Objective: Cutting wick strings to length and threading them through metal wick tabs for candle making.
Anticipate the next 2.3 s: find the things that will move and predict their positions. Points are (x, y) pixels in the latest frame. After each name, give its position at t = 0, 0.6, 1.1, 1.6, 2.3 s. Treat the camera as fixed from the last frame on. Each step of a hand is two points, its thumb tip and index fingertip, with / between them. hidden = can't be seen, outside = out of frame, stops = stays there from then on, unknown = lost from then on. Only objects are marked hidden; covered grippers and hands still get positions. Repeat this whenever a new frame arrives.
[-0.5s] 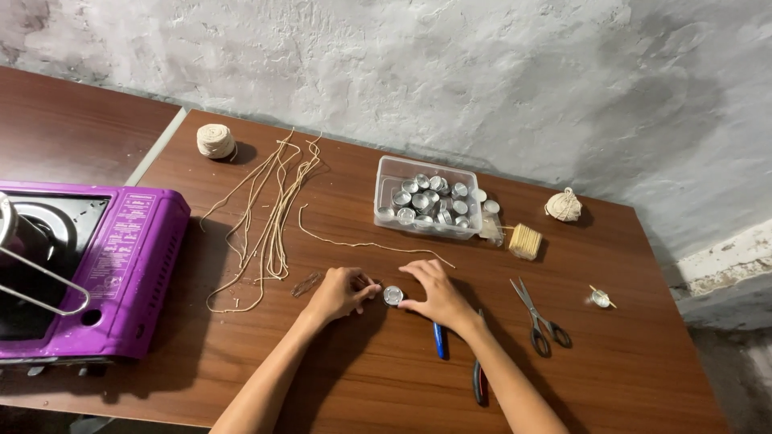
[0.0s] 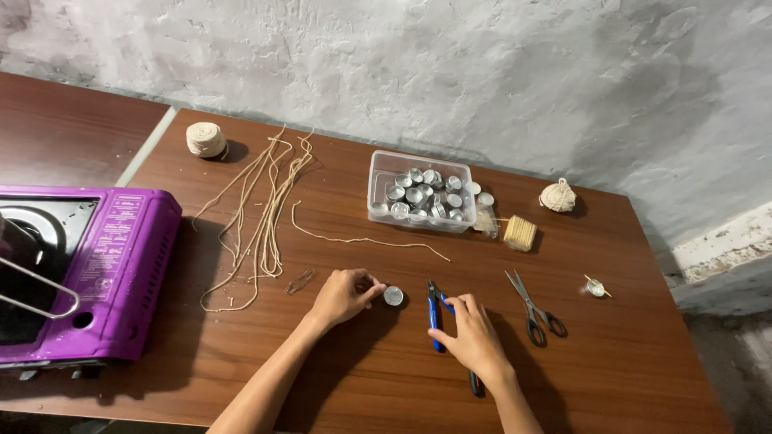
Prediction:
small round aluminum tealight cup: (393, 295) (406, 308) (405, 300) (404, 292) (405, 290)
blue-handled cutters: (438, 312) (469, 294) stops
red and black pliers: (476, 377) (492, 338) stops
left hand: (385, 287)/(376, 293) (382, 297)/(379, 295) (381, 288)/(377, 285) (391, 292)/(389, 288) (392, 302)/(390, 298)
right hand: (432, 333)/(446, 302) (402, 322)/(398, 298) (409, 319)/(407, 278) (402, 297)/(401, 281) (408, 302)/(410, 302)

